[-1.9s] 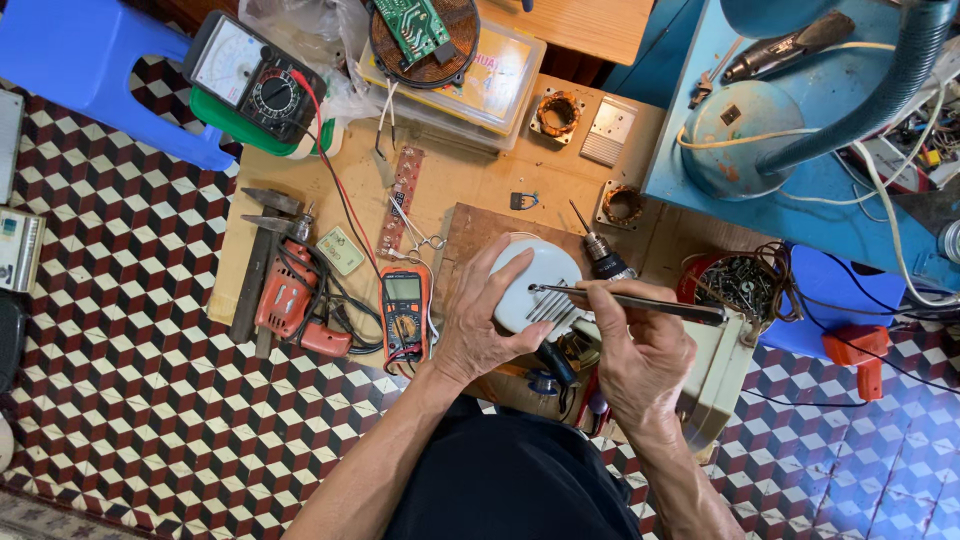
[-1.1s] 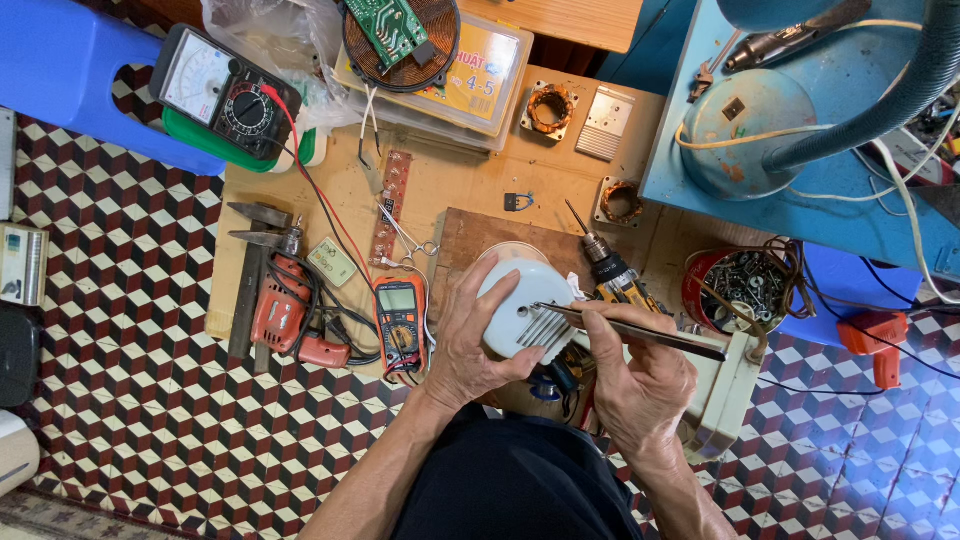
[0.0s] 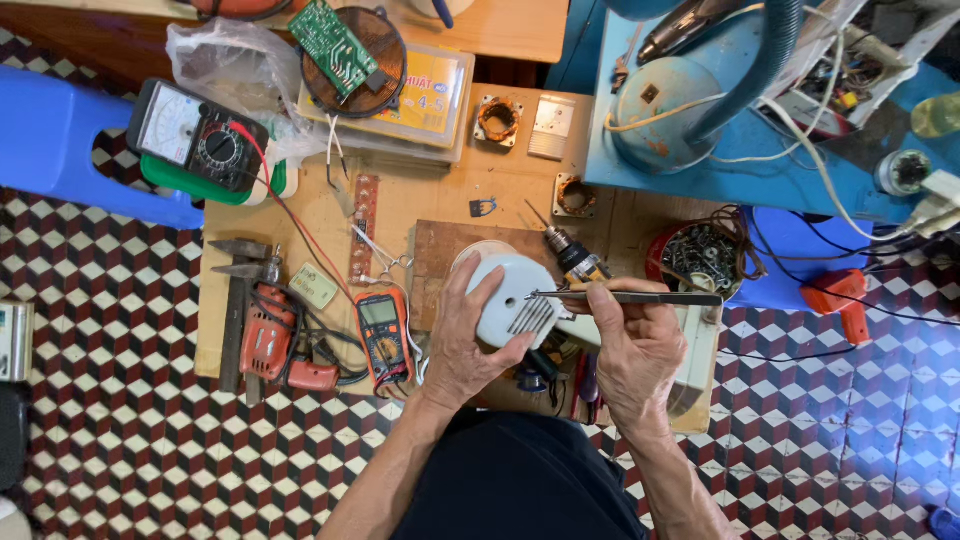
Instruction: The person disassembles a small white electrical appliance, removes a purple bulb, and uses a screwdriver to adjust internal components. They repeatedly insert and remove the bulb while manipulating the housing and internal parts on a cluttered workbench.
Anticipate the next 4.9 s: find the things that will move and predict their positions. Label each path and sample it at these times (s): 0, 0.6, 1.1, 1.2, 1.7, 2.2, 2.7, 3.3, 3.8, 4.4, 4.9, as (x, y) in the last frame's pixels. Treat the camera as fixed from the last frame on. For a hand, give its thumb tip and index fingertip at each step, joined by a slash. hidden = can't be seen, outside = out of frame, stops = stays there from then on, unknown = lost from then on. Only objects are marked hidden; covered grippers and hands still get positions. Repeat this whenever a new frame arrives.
white fan motor housing with stand: (540, 307) (521, 303) (530, 297) (531, 299) (534, 301) (535, 297) (547, 304) (530, 317) (545, 317) (544, 317) (527, 322)
metal tweezers: (633, 297) (821, 123) (789, 214) (750, 238) (840, 144) stops
blue gooseneck desk lamp: (758, 75) (758, 75) (758, 75) (758, 75) (758, 75) outside (622, 222) (649, 252) (665, 246) (659, 252) (661, 279)
left hand: (524, 339)/(491, 273) (508, 328)/(464, 263) (513, 324)/(469, 258) (515, 323)/(471, 258) (521, 325)/(473, 257) (540, 335)/(472, 261) (553, 331)/(461, 262) (561, 334)/(474, 270) (565, 335)/(479, 276) stops
right hand: (594, 295)/(598, 289) (800, 115)/(803, 115) (774, 199)/(764, 209) (731, 228)/(730, 250) (797, 157)/(771, 173) outside (628, 273)/(584, 186) (669, 303)/(623, 218) (699, 297)/(649, 215) (695, 295)/(645, 217) (704, 314)/(633, 243)

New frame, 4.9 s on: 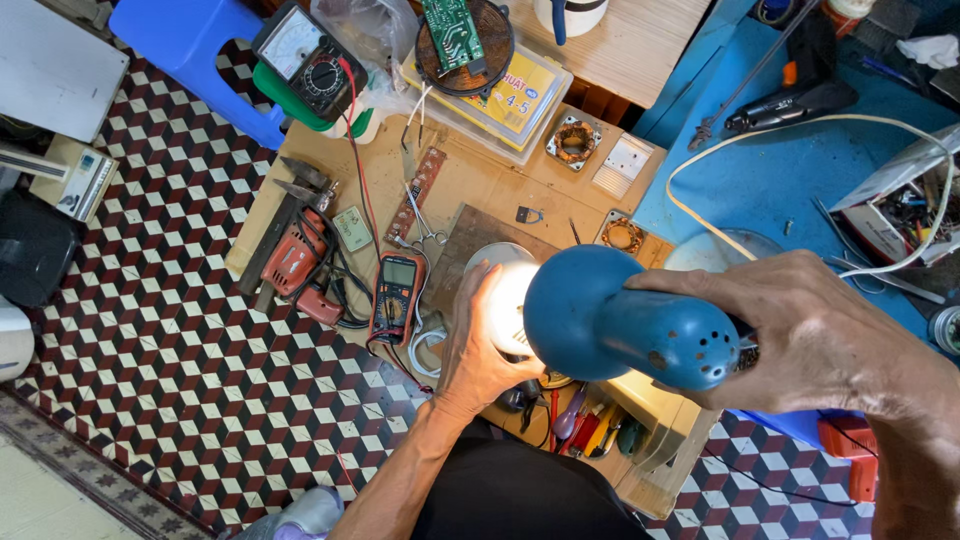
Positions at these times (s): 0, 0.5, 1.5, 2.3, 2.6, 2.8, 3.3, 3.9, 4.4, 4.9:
white fan motor housing with stand: (518, 327) (527, 330) (544, 317) (545, 315) (554, 315) (551, 316) (552, 313) (525, 297) stops
blue gooseneck desk lamp: (654, 330) (669, 313) (814, 86) (841, 114) stops
right hand: (683, 380)/(640, 286) (695, 386)/(660, 277) (767, 99)/(803, 67) (790, 245)/(794, 225) (784, 230)/(788, 224) (790, 235)/(800, 235) (624, 309)/(626, 297) (518, 319)/(518, 302) stops

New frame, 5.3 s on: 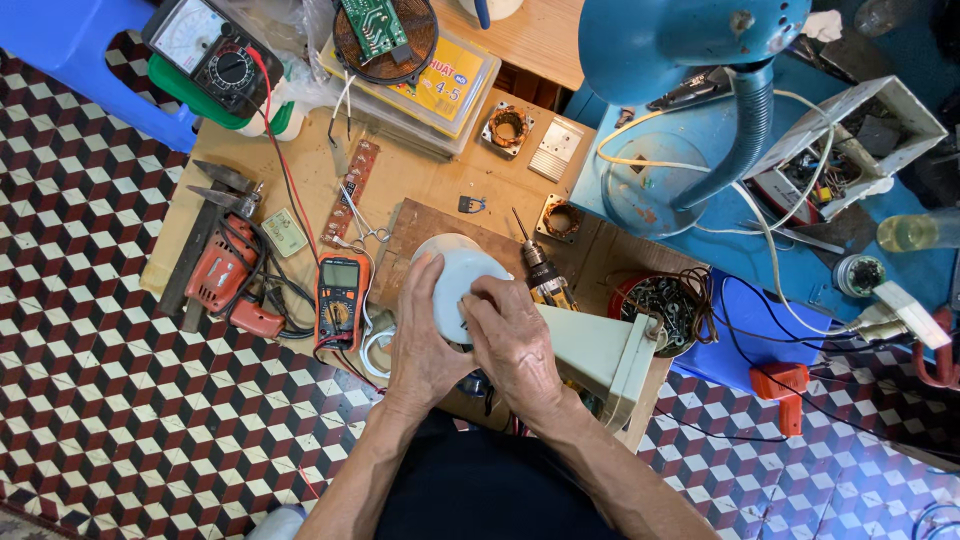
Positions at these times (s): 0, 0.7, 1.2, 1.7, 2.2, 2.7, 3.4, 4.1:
white fan motor housing with stand: (471, 294) (469, 297) (474, 293) (496, 306) stops
purple-handled screwdriver: (526, 400) (526, 400) (526, 400) (526, 400) (526, 400) (566, 421) (562, 339) (567, 350)
right hand: (466, 313)/(466, 298) (474, 328)/(463, 294) (481, 341)/(470, 297) (518, 413)/(517, 393) (521, 400)/(536, 405) (572, 445)/(586, 437) (581, 320)/(618, 290) (493, 312)/(497, 292)

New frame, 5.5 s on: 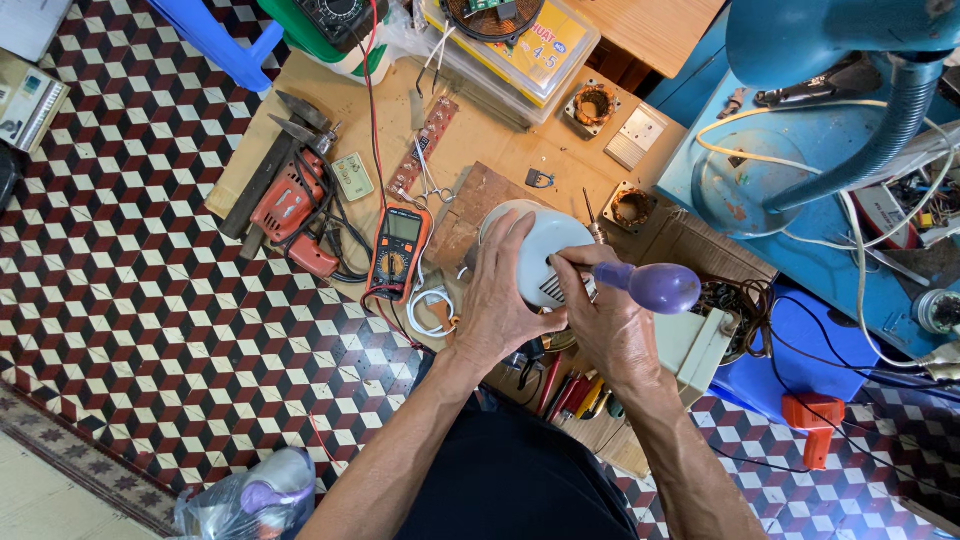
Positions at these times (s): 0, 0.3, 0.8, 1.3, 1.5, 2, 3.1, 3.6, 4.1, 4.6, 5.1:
purple-handled screwdriver: (627, 279) (614, 275) (610, 277) (621, 272) (616, 271) (618, 274) (612, 251) (629, 255) (616, 258) (598, 270) (602, 264)
left hand: (565, 317)/(527, 217) (565, 320)/(525, 216) (564, 317)/(522, 215) (561, 314)/(519, 214) (563, 315)/(519, 214) (569, 315)/(523, 217) (566, 318)/(524, 219) (571, 317)/(523, 221) (558, 278)/(551, 256) (554, 269)/(547, 256) (572, 273)/(514, 200)
right hand: (554, 272)/(565, 256) (547, 267)/(560, 258) (543, 272)/(556, 255) (539, 266)/(555, 256) (539, 260)/(557, 262) (557, 279)/(563, 263) (539, 254)/(560, 253) (551, 267)/(561, 260) (550, 267)/(565, 262) (608, 324)/(608, 268) (679, 296)/(640, 261)

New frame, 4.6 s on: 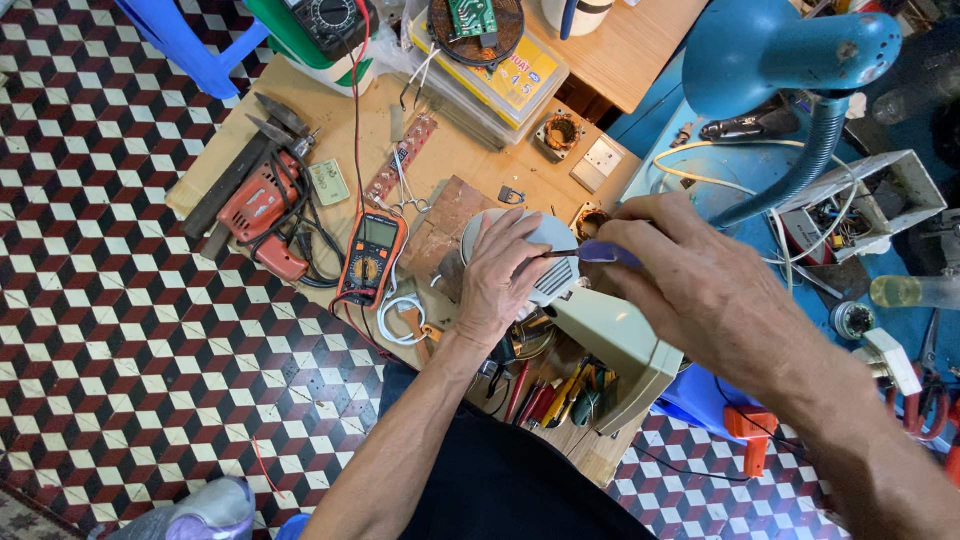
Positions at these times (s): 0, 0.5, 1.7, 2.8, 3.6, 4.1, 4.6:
purple-handled screwdriver: (600, 253) (585, 260) (609, 273) (615, 287) (610, 268) (635, 273) (844, 367)
left hand: (549, 264)/(544, 251) (563, 270)/(513, 202) (566, 273)/(527, 211) (568, 276)/(533, 211) (568, 277)/(529, 214) (566, 283)/(534, 215) (552, 260)/(529, 213)
right hand: (610, 299)/(611, 250) (663, 283)/(628, 254) (612, 268)/(661, 261) (623, 274)/(669, 267) (584, 277)/(640, 243) (608, 259)/(626, 261) (865, 378)/(846, 372)

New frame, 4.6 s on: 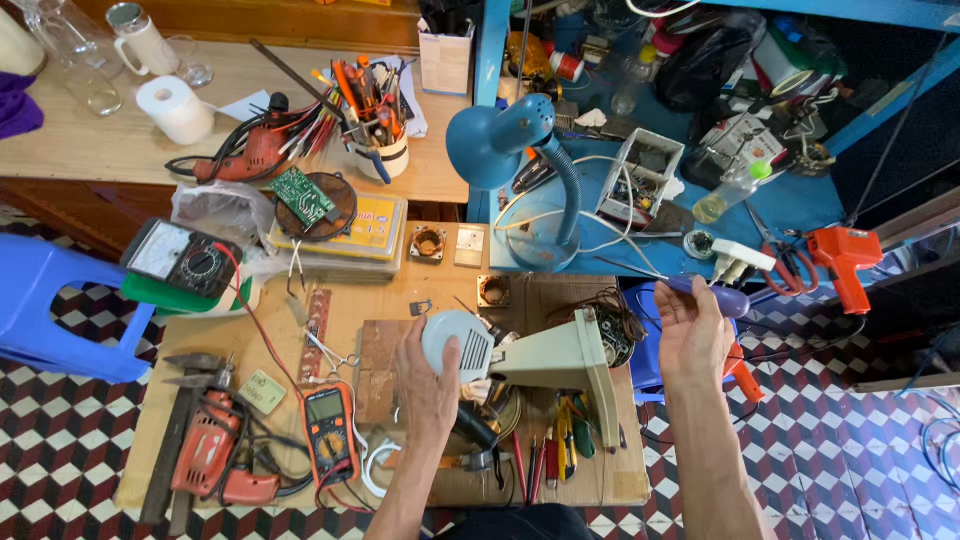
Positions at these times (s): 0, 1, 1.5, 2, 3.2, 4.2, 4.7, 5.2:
white fan motor housing with stand: (480, 353) (463, 353) (472, 361) (483, 360) (638, 498) (843, 427) (906, 359) (928, 312)
purple-handled screwdriver: (681, 283) (631, 238) (621, 208) stops
left hand: (453, 342)/(419, 320) (426, 333)/(401, 330) (401, 328)/(387, 331) (402, 330)/(412, 340) (582, 370)/(599, 384) (736, 318)/(737, 329) (749, 281)/(718, 271) (743, 260)/(729, 246)
right hand: (700, 282)/(691, 285) (655, 241)/(639, 242) (602, 366)/(628, 320) (504, 364)/(503, 356) (605, 536)/(615, 508) (805, 445)/(806, 426) (861, 372)/(854, 354) (887, 336)/(874, 321)

